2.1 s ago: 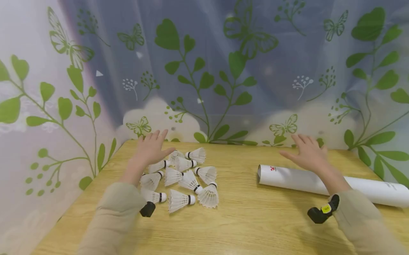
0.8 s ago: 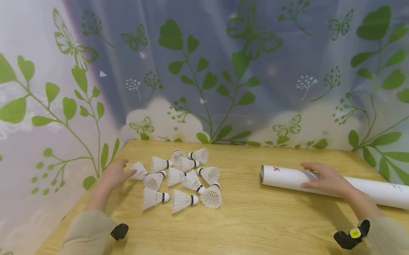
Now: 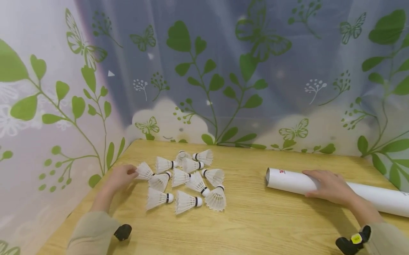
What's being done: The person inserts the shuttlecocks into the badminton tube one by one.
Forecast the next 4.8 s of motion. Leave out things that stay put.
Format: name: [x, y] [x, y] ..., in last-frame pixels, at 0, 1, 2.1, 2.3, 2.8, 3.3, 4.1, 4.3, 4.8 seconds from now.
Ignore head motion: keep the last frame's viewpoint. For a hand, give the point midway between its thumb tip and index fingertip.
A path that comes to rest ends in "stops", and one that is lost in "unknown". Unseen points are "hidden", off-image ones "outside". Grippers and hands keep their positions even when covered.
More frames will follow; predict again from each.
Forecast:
white badminton tube: [339, 191] [341, 190] [339, 184] [337, 185] [330, 185] [327, 185] stops
white shuttlecock with black band: [144, 171] [144, 163] [178, 157] [188, 159] [214, 159] [234, 158] [246, 159] [249, 160] [251, 161]
left hand: [142, 170] [140, 160] [172, 157] [181, 159] [206, 159] [225, 157] [239, 160] [243, 161] [249, 163]
right hand: [297, 180] [300, 176] [296, 168] [292, 168] [289, 170] [285, 172] stops

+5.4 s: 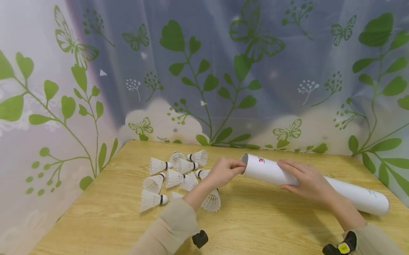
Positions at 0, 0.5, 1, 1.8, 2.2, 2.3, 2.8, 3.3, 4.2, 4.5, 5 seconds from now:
white shuttlecock with black band: [152, 200] [152, 200] [152, 200] [152, 200] [152, 200] [152, 200] [152, 201] [150, 198] [175, 178] [189, 174] [208, 168]
left hand: [244, 166] [229, 157] [203, 161] [163, 180] [153, 190] [152, 191] [151, 193] [149, 188] [170, 169] [183, 167] [201, 162]

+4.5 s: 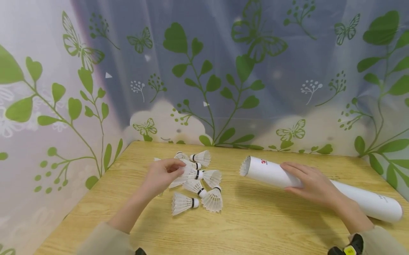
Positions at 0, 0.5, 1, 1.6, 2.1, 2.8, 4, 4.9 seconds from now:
white shuttlecock with black band: [189, 172] [208, 168] [223, 164] [234, 164] [240, 167] [240, 167] [243, 166] hidden
left hand: [186, 167] [204, 162] [220, 160] [231, 160] [239, 163] [238, 161] [243, 165] [244, 168]

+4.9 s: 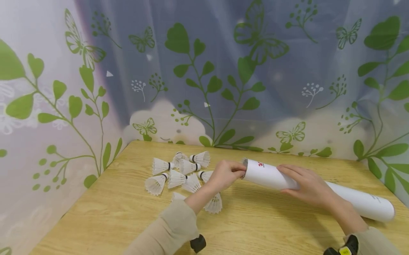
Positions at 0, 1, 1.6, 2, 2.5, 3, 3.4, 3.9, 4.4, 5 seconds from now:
white shuttlecock with black band: [178, 198] [178, 198] [178, 198] [178, 198] [178, 198] [187, 212] [186, 211] [183, 203] [190, 191] [210, 180]
left hand: [245, 170] [211, 166] [188, 178] [178, 186] [177, 189] [179, 192] [179, 192] [177, 185] [182, 176] [202, 168]

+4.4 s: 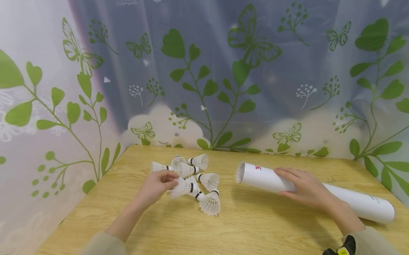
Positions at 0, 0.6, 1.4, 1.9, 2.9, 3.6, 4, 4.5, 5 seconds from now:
white shuttlecock with black band: [183, 187] [202, 178] [222, 172] [233, 173] [238, 175] [239, 174] [241, 173] hidden hidden
left hand: [180, 178] [199, 170] [220, 164] [230, 165] [237, 168] [238, 168] [241, 170] stops

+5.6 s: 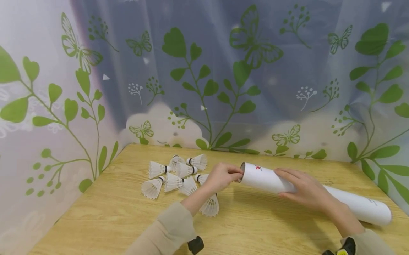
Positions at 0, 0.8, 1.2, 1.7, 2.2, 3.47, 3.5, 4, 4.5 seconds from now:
white shuttlecock with black band: [210, 205] [210, 205] [210, 205] [210, 205] [211, 201] [219, 179] [219, 179] [224, 171] [231, 171]
left hand: [241, 172] [217, 175] [209, 186] [209, 191] [207, 187] [212, 169] [212, 168] [215, 162] [224, 163]

